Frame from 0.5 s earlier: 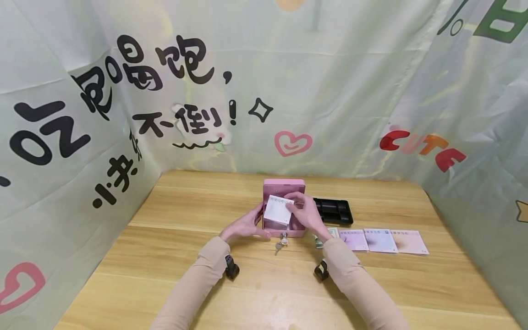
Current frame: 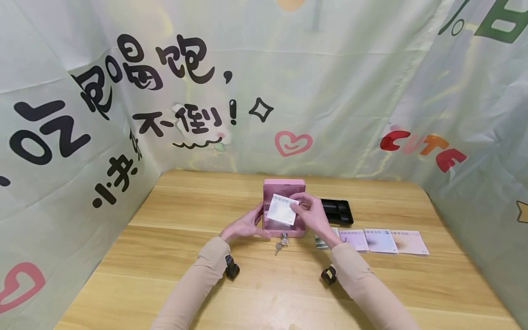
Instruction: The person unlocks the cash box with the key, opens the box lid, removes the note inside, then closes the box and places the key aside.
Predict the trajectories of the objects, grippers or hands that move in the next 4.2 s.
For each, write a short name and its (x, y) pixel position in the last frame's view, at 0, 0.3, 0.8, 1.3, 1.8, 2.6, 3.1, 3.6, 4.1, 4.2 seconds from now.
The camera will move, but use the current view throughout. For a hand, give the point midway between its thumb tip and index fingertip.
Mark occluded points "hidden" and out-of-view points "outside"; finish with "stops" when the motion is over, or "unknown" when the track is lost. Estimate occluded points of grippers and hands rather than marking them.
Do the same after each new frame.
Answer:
pale green folded banknote: (282, 210) (287, 215) (297, 224) (313, 235) (326, 244) (333, 258) (334, 264) stops
right hand: (295, 203) (300, 208) (310, 217) (324, 226) (335, 234) (343, 249) (342, 255) stops

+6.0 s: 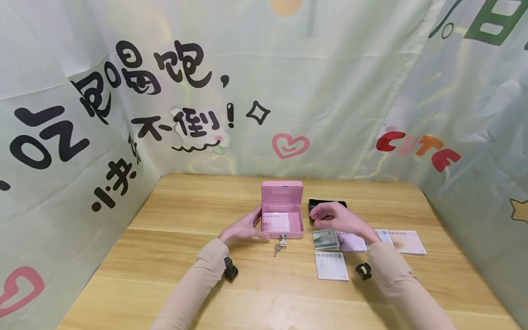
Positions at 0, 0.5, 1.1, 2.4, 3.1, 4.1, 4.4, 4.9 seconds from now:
pink folded banknote: (276, 222) (276, 222) (276, 222) (276, 222) (275, 221) (277, 217) (277, 214) (279, 209)
right hand: (318, 222) (300, 215) (285, 217) (284, 218) (284, 217) (288, 210) (289, 207) (292, 202)

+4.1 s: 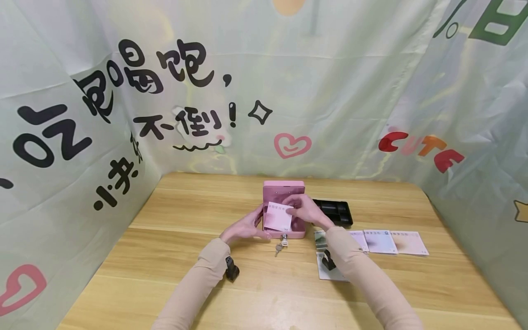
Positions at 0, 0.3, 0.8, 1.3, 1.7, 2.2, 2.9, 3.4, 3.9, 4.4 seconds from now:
pink folded banknote: (279, 217) (278, 214) (281, 209) (289, 210) (302, 214) (321, 221) (344, 232) (354, 239) (361, 247) (365, 256)
right hand: (289, 210) (290, 207) (294, 202) (301, 202) (315, 205) (333, 210) (356, 221) (367, 229) (372, 234) (375, 243)

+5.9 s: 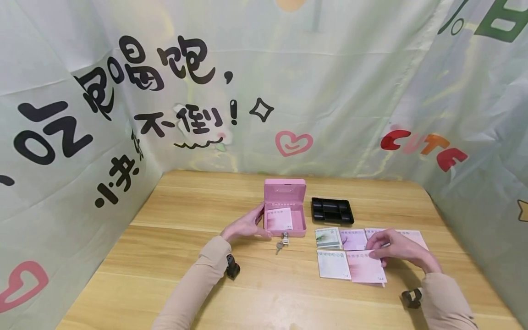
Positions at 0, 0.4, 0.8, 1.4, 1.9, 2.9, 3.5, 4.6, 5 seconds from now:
right hand: (375, 255) (375, 256) (378, 252) (371, 233) (346, 216) (294, 210) (287, 218) stops

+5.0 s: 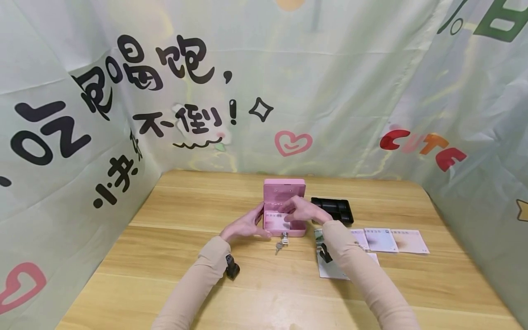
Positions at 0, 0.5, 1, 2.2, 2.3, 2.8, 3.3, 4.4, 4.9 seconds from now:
pink folded banknote: (278, 221) (278, 220) (279, 218) (281, 209) (282, 209) (290, 212) (309, 218) (348, 229) (366, 238)
right hand: (286, 217) (287, 216) (287, 213) (293, 202) (293, 202) (301, 205) (321, 209) (362, 221) (379, 229)

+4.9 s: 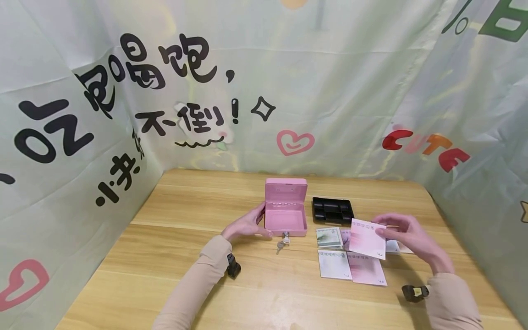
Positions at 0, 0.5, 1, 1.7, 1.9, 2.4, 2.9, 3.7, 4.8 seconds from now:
pink folded banknote: (368, 238) (382, 248) (399, 258) (405, 267) (403, 269) (402, 268) (402, 268) (397, 273) (397, 273)
right hand: (381, 229) (395, 239) (410, 247) (414, 254) (412, 256) (411, 257) (410, 257) (409, 239) (350, 211)

